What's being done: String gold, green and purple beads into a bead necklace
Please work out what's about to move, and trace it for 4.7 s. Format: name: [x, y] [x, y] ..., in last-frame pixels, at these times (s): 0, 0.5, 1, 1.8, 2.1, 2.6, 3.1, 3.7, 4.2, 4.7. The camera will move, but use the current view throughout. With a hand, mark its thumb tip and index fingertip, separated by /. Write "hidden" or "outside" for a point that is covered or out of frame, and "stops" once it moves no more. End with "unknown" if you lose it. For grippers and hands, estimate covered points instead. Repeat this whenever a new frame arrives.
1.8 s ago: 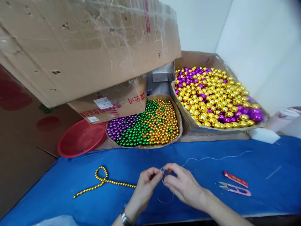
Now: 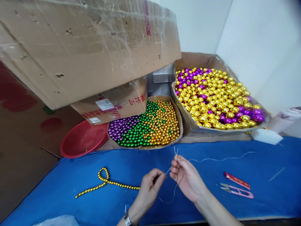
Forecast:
gold bead strand: [117, 184] [126, 186] [157, 166] [155, 204] [157, 208] [156, 195] [159, 167] [188, 157] [220, 151] [220, 151]
thin white thread: [170, 168] [169, 193] [188, 179] [188, 177] [187, 181] [186, 174] [205, 166] [145, 156] [154, 157] [163, 158]
pink thread snips: [238, 191] [238, 191] [238, 191] [238, 191] [238, 191] [238, 191] [238, 191] [238, 191] [233, 182] [221, 175]
left hand: [163, 174]/[163, 181] [160, 185]/[160, 174] [127, 179]/[129, 176] [130, 210]/[130, 211] [126, 209]/[126, 211] [125, 198]/[130, 196] [145, 169]/[146, 173] unknown
right hand: [179, 157]/[174, 160] [169, 175]/[163, 177] [202, 166]/[199, 167] [206, 195]/[205, 200] [205, 202]/[204, 202] [203, 188]/[202, 190] [170, 168]/[165, 159] [199, 152]/[199, 150] [236, 181]/[232, 176] [222, 177]/[211, 172]

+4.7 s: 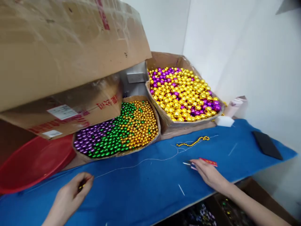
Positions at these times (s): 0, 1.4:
short gold bead strand piece: [82, 185] outside
thin white thread: [141, 163] outside
pink thread snips: [192, 165] [117, 184]
left hand: [92, 182]/[90, 184] outside
right hand: [195, 166]/[188, 163] [122, 189]/[115, 186]

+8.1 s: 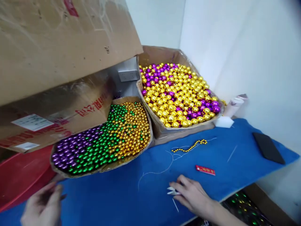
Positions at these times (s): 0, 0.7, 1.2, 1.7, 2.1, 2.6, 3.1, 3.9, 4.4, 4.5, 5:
gold bead strand: [190, 149] [190, 149] [195, 146] [191, 144] [193, 144] [193, 143] [198, 145] [195, 147] stops
thin white thread: [158, 173] [173, 165] [211, 188] [219, 200] [211, 180] [211, 179] [220, 183] [193, 182] stops
pink thread snips: [174, 191] [195, 180] [222, 218] outside outside [236, 218] [241, 195] [229, 183] stops
long beading needle: [232, 154] [232, 154] [232, 154] [232, 154] [232, 154] [232, 154] [232, 154] [215, 166] [196, 179] stops
left hand: [79, 180]/[74, 177] [169, 172]/[169, 176] [210, 189]/[217, 193] [233, 214]/[231, 220] [229, 209]/[229, 214] [228, 208]/[229, 214] [226, 189]/[224, 192] [189, 173]/[189, 175] [195, 181]/[193, 180] stops
right hand: [177, 197]/[170, 187] [189, 178]/[184, 175] [215, 217]/outside outside outside/[245, 220] [237, 222]/[239, 222] [244, 202]/[237, 188] [226, 156]/[226, 154] [210, 190]/[203, 190] [210, 189]/[203, 190] [208, 190]/[201, 188]

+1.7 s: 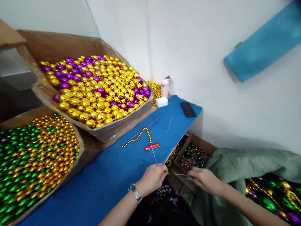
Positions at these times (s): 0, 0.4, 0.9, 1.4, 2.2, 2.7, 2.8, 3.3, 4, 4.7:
thin white thread: [162, 168] [156, 157] [156, 156] [155, 157] [129, 172] stops
pink thread snips: [192, 178] [180, 173] [174, 173] [173, 155] [166, 151] stops
long beading needle: [170, 124] [170, 124] [170, 124] [170, 124] [153, 143] [131, 168] stops
left hand: [167, 173]/[168, 178] [167, 170]/[168, 174] [166, 170]/[168, 174] [155, 159]/[156, 162] [119, 168]/[121, 169] [122, 173]/[124, 172] stops
right hand: [192, 179]/[189, 179] [182, 176]/[178, 171] [174, 175]/[177, 174] [174, 159]/[170, 152] [163, 132]/[163, 130] [135, 171]/[132, 174] [135, 171]/[131, 175] [135, 172]/[131, 174] [135, 171]/[131, 175] [135, 172]/[132, 176]

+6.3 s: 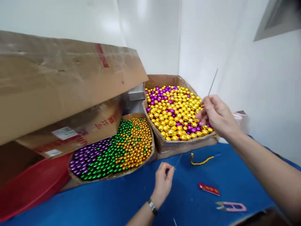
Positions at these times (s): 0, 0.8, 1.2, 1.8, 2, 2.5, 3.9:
long beading needle: [213, 83] [160, 147] [143, 168] [141, 164] [142, 164] [145, 165] hidden
small green bead: hidden hidden [123, 147] [129, 154] [129, 155] [131, 154] hidden
left hand: [172, 168]/[173, 172] [116, 153]/[119, 152] [122, 147]/[125, 146] [127, 154]/[128, 153] [128, 155]/[129, 153] [130, 154]/[132, 150] [163, 136]/[164, 129]

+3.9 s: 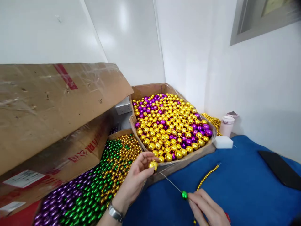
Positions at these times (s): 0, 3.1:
large gold bead: [153, 166] outside
left hand: [155, 166]/[156, 155] [88, 200]/[94, 193]

